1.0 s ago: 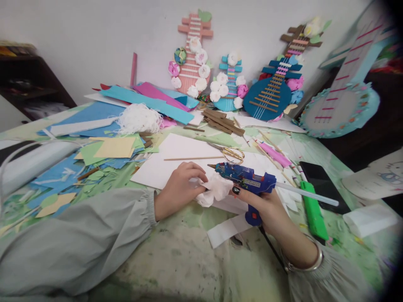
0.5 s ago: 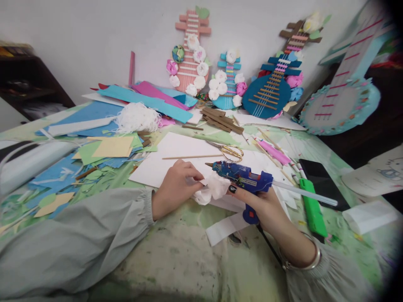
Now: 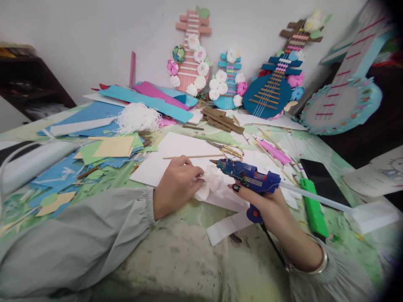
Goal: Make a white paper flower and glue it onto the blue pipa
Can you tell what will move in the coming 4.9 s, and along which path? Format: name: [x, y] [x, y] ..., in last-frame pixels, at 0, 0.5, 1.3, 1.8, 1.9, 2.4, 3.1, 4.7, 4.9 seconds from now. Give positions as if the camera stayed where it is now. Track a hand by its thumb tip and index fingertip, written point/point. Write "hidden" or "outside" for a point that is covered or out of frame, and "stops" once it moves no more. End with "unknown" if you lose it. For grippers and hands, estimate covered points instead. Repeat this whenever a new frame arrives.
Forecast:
blue hot glue gun: [248, 175] [245, 185] [241, 190] [233, 191] [232, 192] [230, 191] [233, 191] [237, 192] [237, 192]
white paper flower: [210, 182] [202, 186] [199, 187] [198, 190] [198, 190] [198, 190] [199, 190] [202, 187] [202, 186]
left hand: [201, 177]/[202, 177] [198, 171]/[198, 175] [198, 172]/[201, 177] [197, 173]/[201, 179] [197, 173]/[201, 180] [196, 173]/[201, 180] [196, 173]/[200, 179] [200, 180]/[194, 186] [200, 180]/[194, 185]
right hand: [234, 186]/[232, 175] [236, 198]/[234, 195] [234, 203]/[237, 208] [230, 204]/[231, 210] [230, 204]/[231, 211] [226, 203]/[230, 211] [233, 203]/[233, 211] [234, 204]/[234, 206] [235, 203]/[235, 207]

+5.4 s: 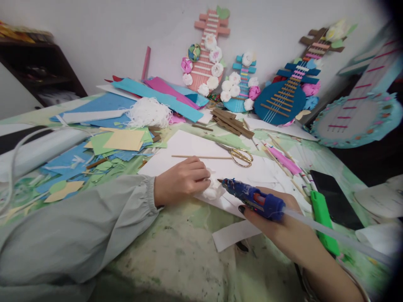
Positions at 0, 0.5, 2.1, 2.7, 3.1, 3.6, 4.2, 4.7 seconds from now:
blue hot glue gun: [252, 197] [258, 195] hidden [293, 198] [293, 198] [260, 185] [242, 190] [244, 185]
white paper flower: [213, 188] [213, 187] [211, 191] [212, 193] [211, 194] [213, 195] [215, 197] [216, 191]
left hand: [211, 186]/[207, 187] [212, 185]/[208, 187] [209, 181]/[217, 179] [210, 184]/[217, 180] [210, 184]/[218, 182] [200, 189]/[218, 183] [206, 181]/[215, 183] [208, 180]/[215, 179]

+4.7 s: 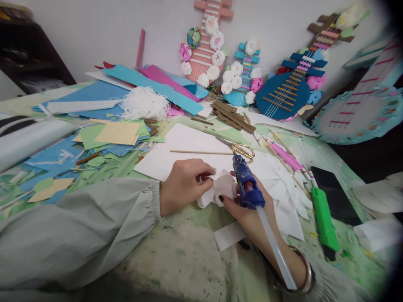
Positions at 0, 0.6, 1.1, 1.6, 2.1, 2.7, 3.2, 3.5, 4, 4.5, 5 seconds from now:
left hand: [209, 177]/[217, 176] [213, 184]/[221, 184] [216, 192]/[219, 192] [218, 195]/[217, 195] [218, 195]/[217, 196] [218, 194]/[217, 196] [218, 194]/[219, 196] [217, 195]/[221, 195] [212, 185]/[221, 183] [207, 181]/[221, 179] [210, 183]/[221, 183]

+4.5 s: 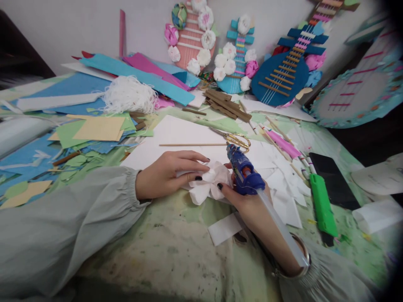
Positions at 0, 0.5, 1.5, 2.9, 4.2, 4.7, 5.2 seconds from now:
white paper flower: [210, 183] [210, 184] [211, 185] [212, 179] [212, 177] [213, 177] [215, 176]
left hand: [198, 174]/[213, 172] [202, 176]/[214, 176] [204, 177]/[215, 177] [203, 180]/[203, 178] [201, 184]/[203, 183] [203, 185]/[203, 184] [203, 188]/[206, 189]

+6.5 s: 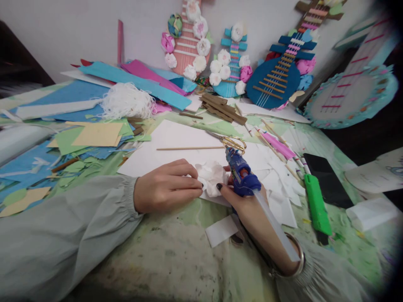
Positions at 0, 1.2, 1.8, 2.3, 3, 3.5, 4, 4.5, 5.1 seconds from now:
blue hot glue gun: [241, 173] [241, 173] [241, 173] [241, 173] [244, 171] [253, 169] [260, 166] [271, 176] [253, 185]
left hand: [199, 194]/[203, 197] [200, 194]/[200, 196] [200, 193]/[201, 195] [200, 188]/[202, 188] [198, 180]/[196, 182] [198, 181]/[198, 183] [198, 183]/[202, 184] [198, 179]/[205, 180] [197, 180]/[205, 181]
right hand: [221, 184]/[226, 174] [221, 184]/[226, 175] [222, 185]/[226, 176] [221, 184]/[226, 174] [225, 180]/[226, 173] [235, 176]/[236, 172] [242, 174]/[240, 169] [255, 188]/[257, 189] [242, 198]/[242, 201]

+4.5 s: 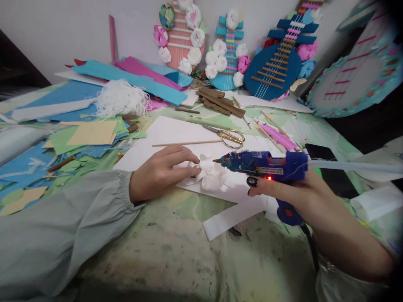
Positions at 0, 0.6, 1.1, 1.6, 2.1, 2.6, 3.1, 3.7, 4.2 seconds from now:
blue hot glue gun: [268, 166] [250, 176] [244, 177] [242, 177] [242, 178] [251, 178] [277, 167] [279, 164] [290, 148]
white paper flower: [211, 174] [210, 176] [209, 175] [208, 175] [208, 175] [210, 174] [214, 172] [222, 170] [235, 176]
left hand: [194, 173]/[201, 174] [193, 175]/[201, 175] [192, 176]/[201, 177] [193, 176]/[201, 177] [193, 176]/[201, 177] [193, 176]/[201, 177] [195, 177]/[200, 178] [203, 186]/[206, 185] [207, 190]/[218, 186]
right hand: [250, 179]/[253, 180] [238, 190]/[238, 194] [233, 190]/[234, 194] [231, 190]/[233, 195] [232, 191]/[234, 197] [239, 193]/[238, 194] [248, 182]/[248, 178] [249, 175]/[249, 171] [262, 155]/[263, 150]

